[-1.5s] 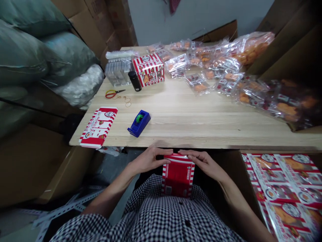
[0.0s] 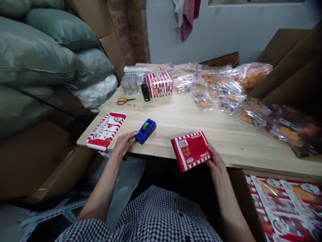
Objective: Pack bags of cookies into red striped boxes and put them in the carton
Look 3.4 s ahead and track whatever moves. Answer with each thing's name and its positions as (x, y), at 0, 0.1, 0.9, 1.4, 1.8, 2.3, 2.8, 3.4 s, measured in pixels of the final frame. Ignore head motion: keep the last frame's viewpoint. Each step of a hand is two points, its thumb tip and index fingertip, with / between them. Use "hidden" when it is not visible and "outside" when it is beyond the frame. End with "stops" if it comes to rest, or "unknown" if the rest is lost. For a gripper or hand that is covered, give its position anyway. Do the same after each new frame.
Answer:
red striped cookie box: (191, 151) (191, 151) (187, 142) (185, 142) (193, 143) (202, 146) (206, 148) (225, 162)
left hand: (135, 135)/(136, 137) (135, 138)/(136, 140) (183, 139)/(180, 132) (188, 138)/(175, 125) (190, 138)/(182, 131) (187, 163)/(189, 148) (191, 155)/(189, 149) (208, 157)/(200, 146)
right hand: (206, 144)/(204, 142) (204, 144)/(203, 143) (192, 148)/(188, 143) (192, 148)/(190, 137) (199, 141)/(196, 133) (222, 144)/(222, 141) (241, 154)/(241, 150) (265, 189)/(277, 178)

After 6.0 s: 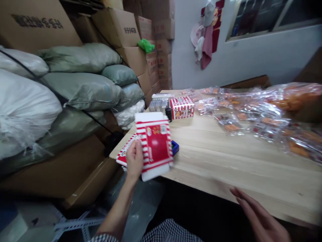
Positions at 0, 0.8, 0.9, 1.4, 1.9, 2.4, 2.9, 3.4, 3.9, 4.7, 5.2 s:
red striped cookie box: (154, 146) (230, 206) (225, 211) (211, 191) (230, 170) (228, 175) (226, 205) (214, 209) (213, 217) (210, 217) (211, 225)
left hand: (140, 144)/(145, 144) (209, 187)/(205, 185) (213, 201)/(212, 198) (224, 181)/(222, 184) (227, 192)/(215, 167) (222, 182)/(220, 173) (213, 191)/(214, 179) (204, 179)/(204, 172) (199, 180)/(199, 180) (203, 177)/(204, 172) (201, 185)/(207, 186)
right hand: (235, 201)/(231, 186) (254, 216)/(241, 198) (252, 217)/(238, 199) (213, 211)/(221, 182) (226, 188)/(254, 178) (219, 197)/(253, 184) (236, 210)/(234, 193) (223, 209)/(218, 197) (231, 196)/(227, 185) (225, 186)/(219, 179) (229, 200)/(226, 198)

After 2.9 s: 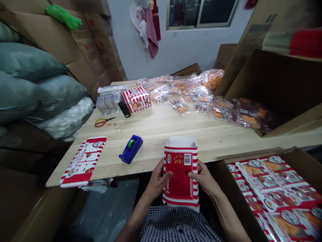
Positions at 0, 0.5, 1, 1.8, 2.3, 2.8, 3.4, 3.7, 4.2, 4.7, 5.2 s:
red striped cookie box: (181, 175) (175, 182) (175, 189) (174, 189) (175, 196) (175, 197) (175, 196) (175, 196) (175, 197) (176, 197) (176, 201)
left hand: (170, 169)/(171, 157) (164, 162)/(164, 155) (161, 164)/(162, 163) (165, 159)/(166, 155) (164, 167)/(169, 166) (171, 168)/(173, 166) (169, 168)/(174, 165) (169, 166)/(171, 169) (168, 167)/(174, 168) (168, 169)/(174, 168) (166, 185)/(174, 175)
right hand: (188, 174)/(186, 162) (181, 177)/(178, 170) (185, 165)/(182, 158) (181, 159)/(178, 155) (185, 169)/(183, 168) (177, 168)/(180, 167) (179, 167)/(176, 168) (176, 165)/(172, 165) (178, 167)/(174, 167) (180, 168)/(175, 168) (186, 181)/(179, 175)

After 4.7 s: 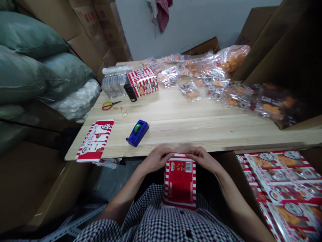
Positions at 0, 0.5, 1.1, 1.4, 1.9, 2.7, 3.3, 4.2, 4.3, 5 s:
red striped cookie box: (180, 181) (180, 185) (182, 174) (188, 177) (180, 173) (176, 177) (176, 170) (176, 143) (176, 142) (174, 138)
left hand: (174, 155)/(179, 154) (171, 169)/(179, 161) (168, 174)/(182, 169) (169, 181)/(183, 176) (166, 166)/(177, 161) (142, 144)/(133, 133) (131, 130)/(130, 134) (136, 136)/(137, 135) (152, 136)/(151, 131) (172, 137)/(159, 125)
right hand: (186, 155)/(181, 155) (191, 167)/(184, 162) (190, 166)/(184, 158) (190, 171)/(184, 163) (187, 172)/(182, 158) (180, 155)/(177, 152) (185, 154)/(182, 148) (187, 143)/(186, 137) (184, 144)/(182, 137) (182, 148)/(175, 141)

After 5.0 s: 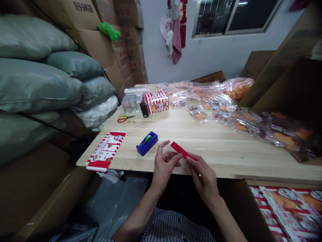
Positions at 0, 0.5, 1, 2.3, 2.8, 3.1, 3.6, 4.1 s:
red striped cookie box: (183, 155) (185, 179) (185, 157) (179, 148) (180, 146) (176, 145) (174, 149) (177, 156)
clear bag of cookies: hidden hidden hidden (246, 118) (232, 113) (183, 143) (132, 168) (144, 174)
left hand: (182, 154)/(170, 141) (182, 158)/(184, 147) (177, 152)/(179, 153) (169, 152)/(170, 146) (179, 153)/(179, 146) (192, 156)/(186, 143) (126, 172)/(123, 164) (139, 178)/(138, 172)
right hand: (191, 166)/(185, 158) (196, 159)/(194, 155) (197, 150)/(199, 146) (243, 123)/(246, 119) (243, 118)/(238, 118) (198, 165)/(190, 157) (190, 157)/(171, 139) (181, 169)/(170, 146)

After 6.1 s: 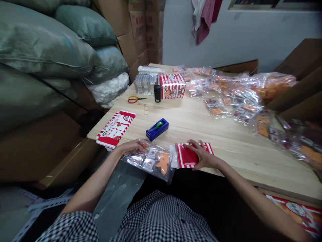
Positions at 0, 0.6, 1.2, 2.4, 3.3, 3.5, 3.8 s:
red striped cookie box: (193, 155) (193, 156) (194, 154) (210, 148) (207, 154) stops
clear bag of cookies: (150, 160) (162, 154) (167, 154) (209, 143) (205, 151) (203, 149) (204, 148)
left hand: (147, 153)/(151, 150) (159, 147)/(158, 146) (165, 149)/(164, 148) (201, 154)/(194, 132) (198, 146)/(199, 137) (193, 144)/(198, 142) (194, 141)/(196, 145)
right hand: (194, 171)/(184, 145) (192, 171)/(184, 145) (189, 168)/(183, 145) (191, 154)/(230, 149) (218, 149)/(217, 151) (217, 148)/(217, 151) (230, 150)/(218, 146)

